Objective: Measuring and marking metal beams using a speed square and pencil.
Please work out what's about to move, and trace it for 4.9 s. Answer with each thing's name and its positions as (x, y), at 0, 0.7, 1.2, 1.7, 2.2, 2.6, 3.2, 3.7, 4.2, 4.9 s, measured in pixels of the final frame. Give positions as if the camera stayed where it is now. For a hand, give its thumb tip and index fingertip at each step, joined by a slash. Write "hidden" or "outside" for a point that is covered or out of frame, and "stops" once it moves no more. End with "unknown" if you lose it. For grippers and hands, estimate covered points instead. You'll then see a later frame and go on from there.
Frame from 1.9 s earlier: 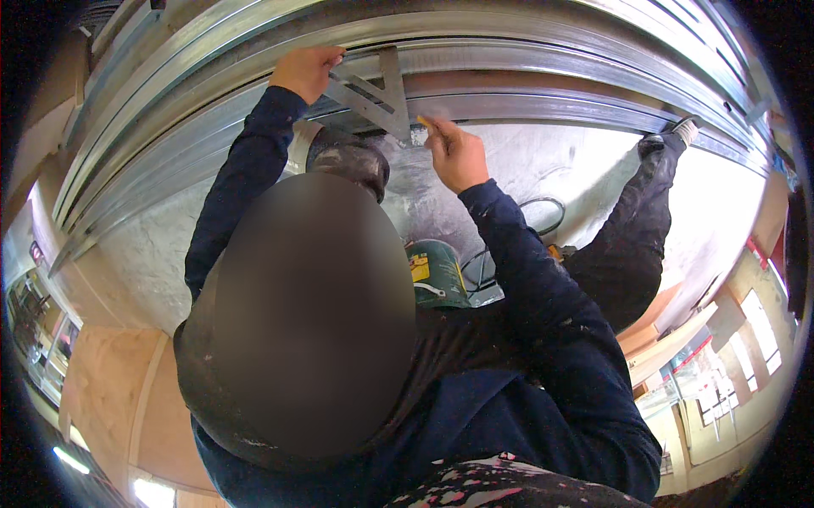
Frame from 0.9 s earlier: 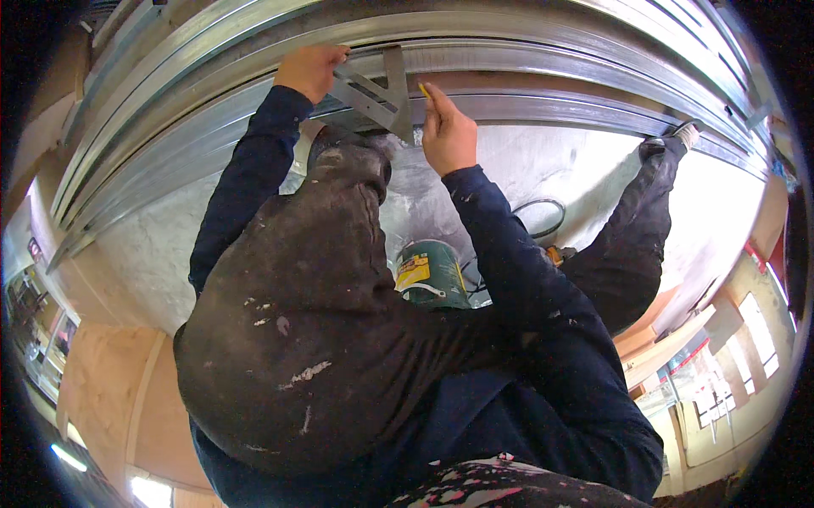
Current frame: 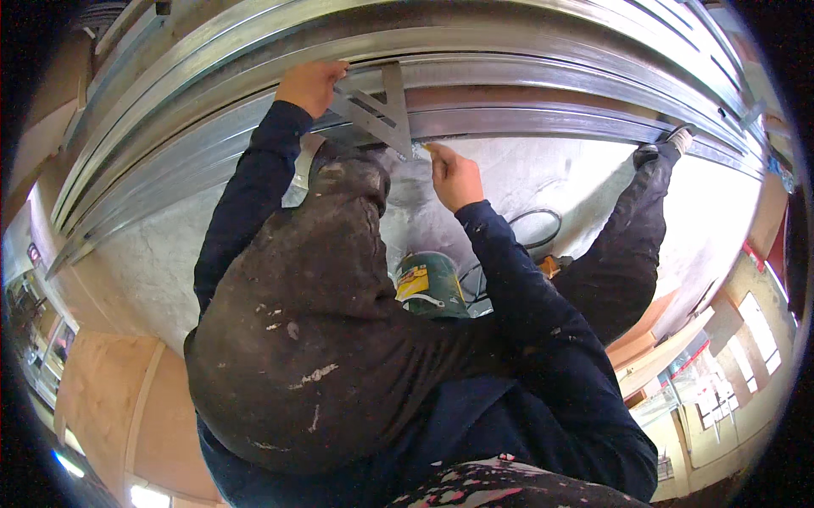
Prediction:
metal speed square: (380, 105) (373, 106) (375, 106) (374, 108) (376, 108) (367, 105) (369, 105) (371, 107) (369, 107) (360, 109)
yellow pencil: (426, 147) (421, 138) (408, 93) (405, 122) (400, 78) (415, 178) (414, 164) (398, 83) (408, 87) (418, 177)
left hand: (334, 77)/(345, 68) (326, 75)/(339, 62) (327, 78)/(337, 69) (325, 78)/(338, 69) (327, 80)/(338, 71) (324, 74)/(334, 64) (322, 78)/(333, 66) (321, 82)/(334, 70) (321, 82)/(331, 72) (317, 78)/(326, 70)
right hand: (434, 158)/(429, 149) (428, 148)/(425, 137) (412, 104)/(411, 92) (414, 120)/(409, 112) (408, 89)/(405, 80) (425, 180)/(419, 175) (421, 171)/(414, 162) (406, 91)/(401, 77) (415, 95)/(409, 86) (428, 177)/(422, 173)

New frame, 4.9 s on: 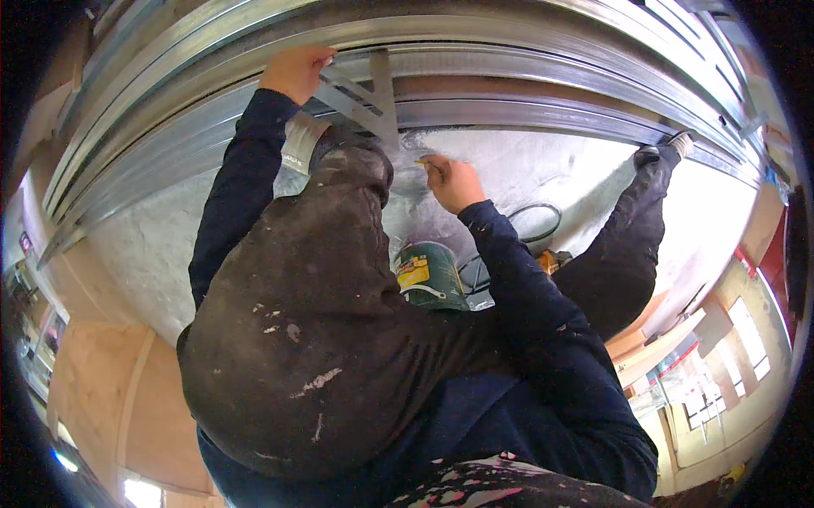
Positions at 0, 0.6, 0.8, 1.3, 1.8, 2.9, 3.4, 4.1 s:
yellow pencil: (422, 165) (414, 160) (416, 146) (406, 53) (418, 105) (402, 63) (412, 157) (415, 170)
right hand: (433, 166)/(426, 162) (424, 165)/(417, 160) (425, 150)/(419, 142) (414, 62)/(409, 52) (432, 111)/(425, 104) (411, 70)/(408, 62) (417, 164)/(412, 159) (423, 175)/(415, 169)

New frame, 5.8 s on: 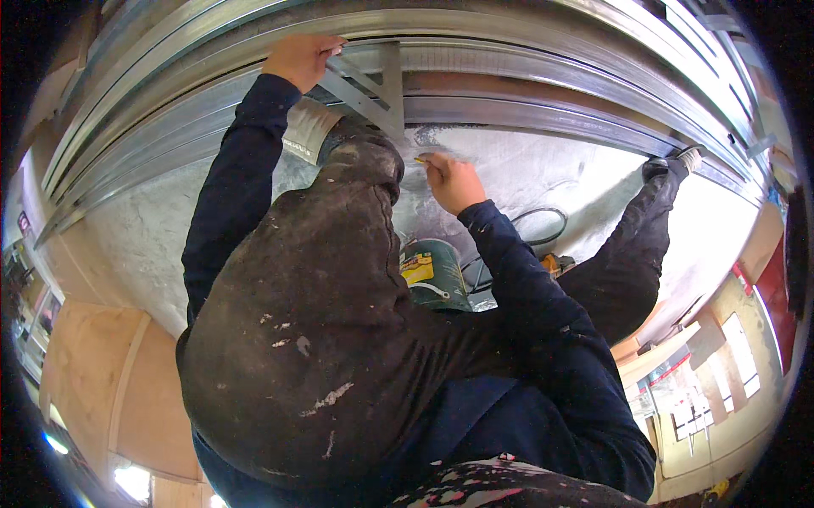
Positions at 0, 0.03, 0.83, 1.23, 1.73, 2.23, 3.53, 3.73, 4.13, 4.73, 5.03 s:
yellow pencil: (420, 160) (420, 160) (413, 42) (411, 123) (416, 148) (421, 170) (409, 148) (415, 155) (410, 156) (407, 80) (403, 29)
left hand: (330, 48)/(342, 41) (331, 48)/(342, 41) (324, 52)/(341, 42) stops
right hand: (431, 166)/(422, 157) (431, 167)/(422, 157) (421, 53)/(417, 43) (416, 127)/(412, 119) (415, 118)/(411, 114) (431, 179)/(422, 170) (416, 152)/(411, 146) (422, 159)/(417, 154) (419, 159)/(413, 153) (418, 88)/(413, 81) (409, 35)/(409, 28)

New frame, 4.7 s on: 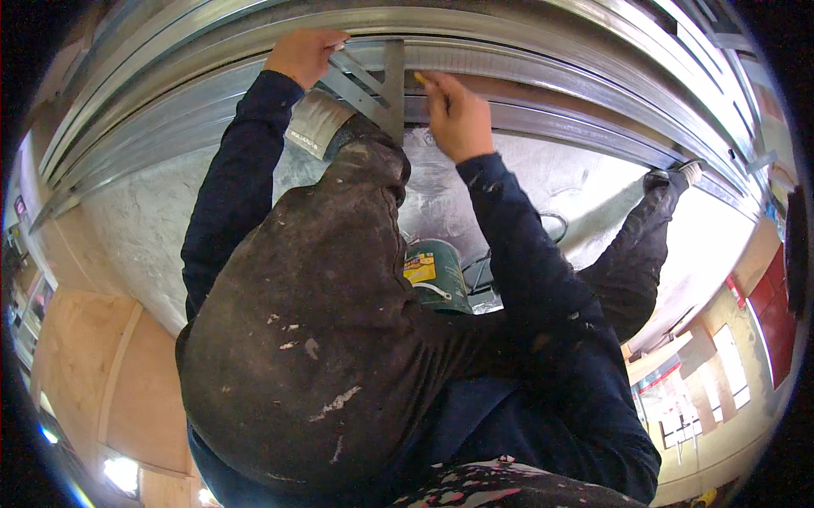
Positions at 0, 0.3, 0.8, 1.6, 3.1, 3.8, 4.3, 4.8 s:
yellow pencil: (421, 79) (421, 26) (417, 170) (422, 134) (425, 158) (416, 70) (419, 109) (420, 143)
right hand: (432, 87)/(427, 80) (427, 33)/(426, 26) (422, 175)/(418, 166) (428, 142)/(425, 135) (434, 162)/(428, 155) (425, 81)/(421, 70) (414, 150)/(410, 145) (431, 153)/(425, 145)

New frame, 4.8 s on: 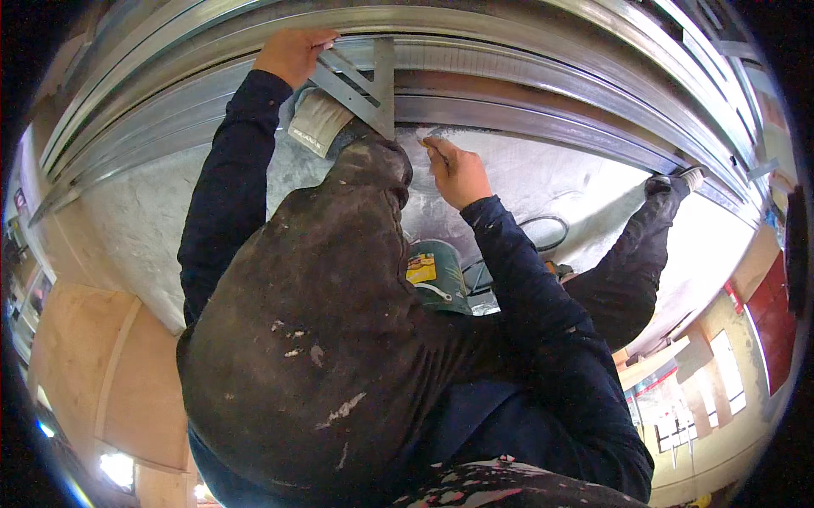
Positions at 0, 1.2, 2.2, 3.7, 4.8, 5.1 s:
metal speed square: (368, 83) (373, 82) (354, 79) (313, 41) (314, 340) (287, 300)
yellow pencil: (424, 142) (418, 39) (427, 130) hidden hidden (555, 45)
left hand: (323, 42)/(336, 33) (316, 44)/(341, 31) (297, 41)/(319, 26) (252, 28)/(253, 16) (187, 357)/(203, 338) (166, 327)/(172, 291)
right hand: (434, 153)/(428, 145) (427, 47)/(423, 41) (434, 143)/(430, 133) (503, 186)/(495, 173) (589, 105)/(593, 87) (551, 79)/(548, 61)

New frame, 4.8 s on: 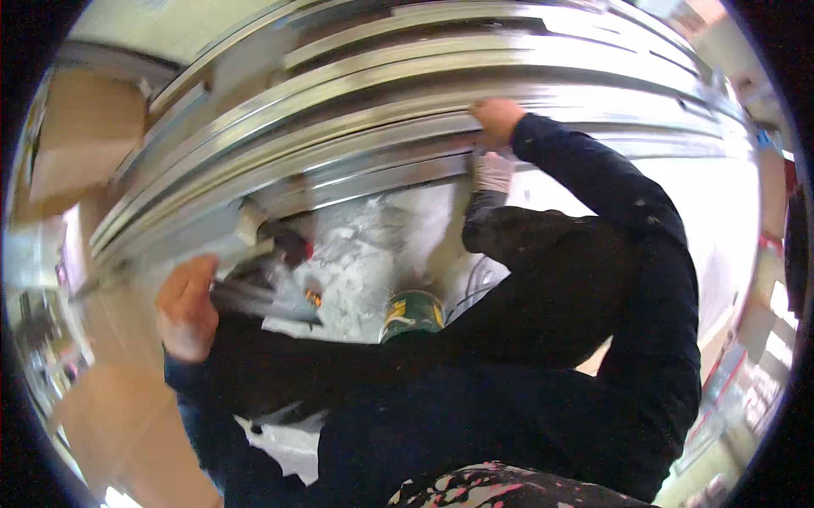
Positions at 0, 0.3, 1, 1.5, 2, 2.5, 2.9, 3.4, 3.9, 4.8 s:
metal speed square: (265, 287) (260, 280) (261, 278) (274, 270) (322, 241) (394, 159) (402, 162) stops
yellow pencil: hidden (438, 105) (473, 108) (465, 143) (455, 183) (451, 170) (438, 160) (422, 138) (421, 139) (419, 126)
left hand: (197, 281)/(207, 257) (192, 273)/(200, 253) (199, 274)/(209, 253) (226, 266)/(235, 242) (270, 217)/(292, 203) (357, 138)/(364, 130) (367, 137)/(374, 131) (367, 137)/(376, 129) (366, 139)/(375, 130) (392, 146)/(367, 131)
right hand: (480, 133)/(478, 119) (446, 131)/(440, 119) (481, 129)/(474, 113) (547, 126)/(539, 102) (466, 198)/(459, 186) (454, 185)/(452, 177) (443, 178)/(440, 168) (432, 153)/(428, 138) (430, 157)/(425, 142) (427, 133)/(422, 122)

